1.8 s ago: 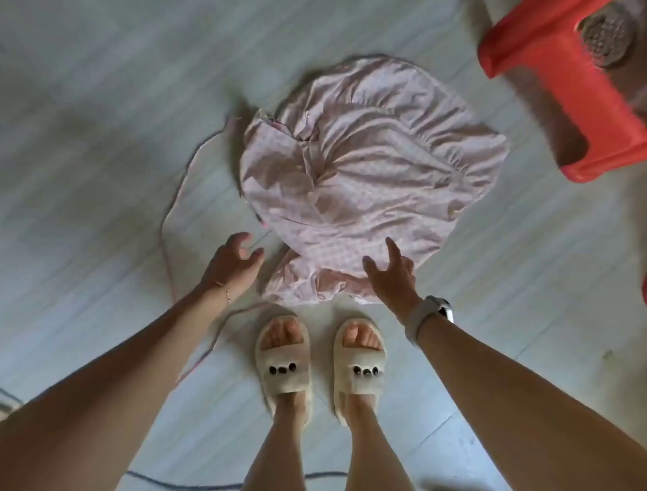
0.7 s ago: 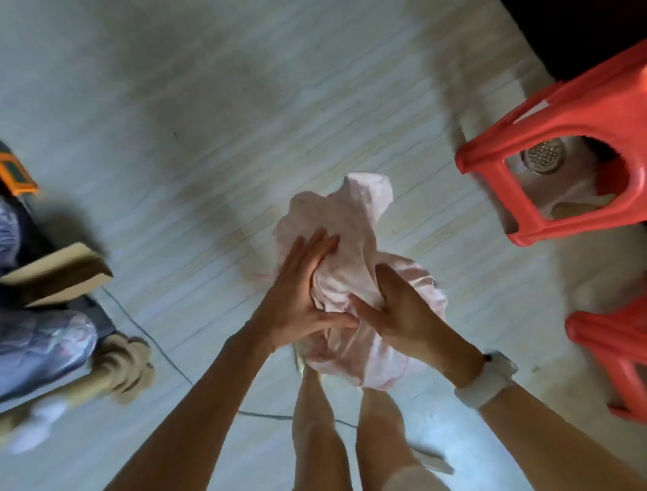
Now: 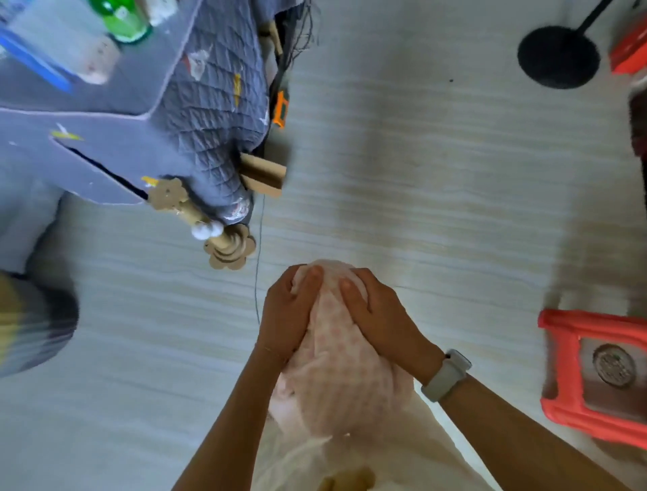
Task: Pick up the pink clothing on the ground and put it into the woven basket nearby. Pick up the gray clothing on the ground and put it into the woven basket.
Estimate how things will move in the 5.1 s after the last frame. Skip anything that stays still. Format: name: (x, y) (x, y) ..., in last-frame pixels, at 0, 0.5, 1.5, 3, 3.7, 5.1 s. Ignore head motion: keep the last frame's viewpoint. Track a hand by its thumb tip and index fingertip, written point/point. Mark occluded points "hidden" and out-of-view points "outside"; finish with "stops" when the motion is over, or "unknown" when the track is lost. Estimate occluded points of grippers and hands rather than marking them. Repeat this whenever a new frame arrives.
pink checked garment: (336, 349) (178, 393) outside outside stops
left hand: (314, 265)/(324, 270) outside outside outside outside outside
right hand: (336, 278)/(330, 268) (73, 372)/(95, 361) outside outside outside outside

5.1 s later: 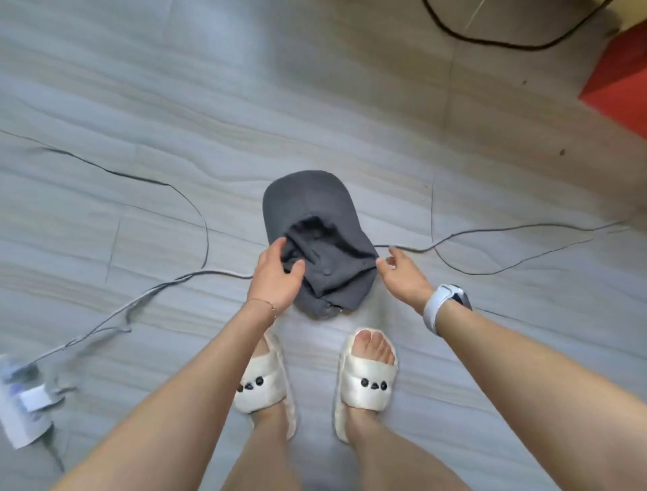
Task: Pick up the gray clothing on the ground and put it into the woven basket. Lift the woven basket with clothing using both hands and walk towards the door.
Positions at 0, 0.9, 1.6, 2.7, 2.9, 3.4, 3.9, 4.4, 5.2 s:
dark gray baseball cap: (318, 243) hidden hidden hidden outside outside stops

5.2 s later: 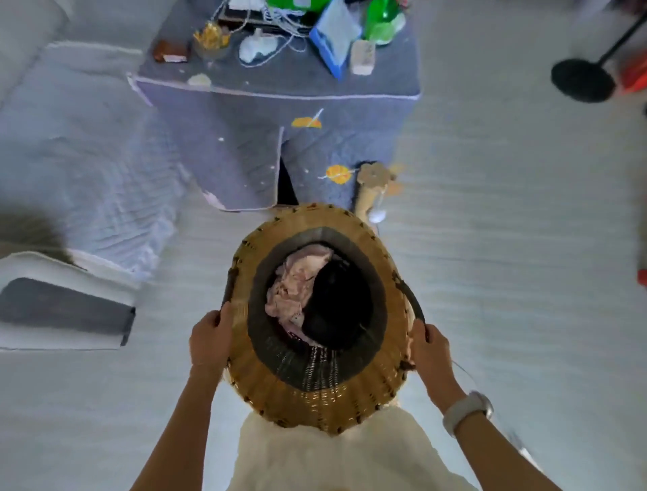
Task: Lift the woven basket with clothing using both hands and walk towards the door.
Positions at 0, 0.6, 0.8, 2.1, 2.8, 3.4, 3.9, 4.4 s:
yellow and gray woven basket: (318, 316) (545, 312) (554, 260) (581, 36) outside outside outside outside
left hand: (235, 300)/(243, 319) (506, 246)/(497, 264) (521, 197)/(517, 214) outside/(562, 3) outside outside outside outside
right hand: (422, 323)/(419, 343) outside outside outside outside outside outside outside

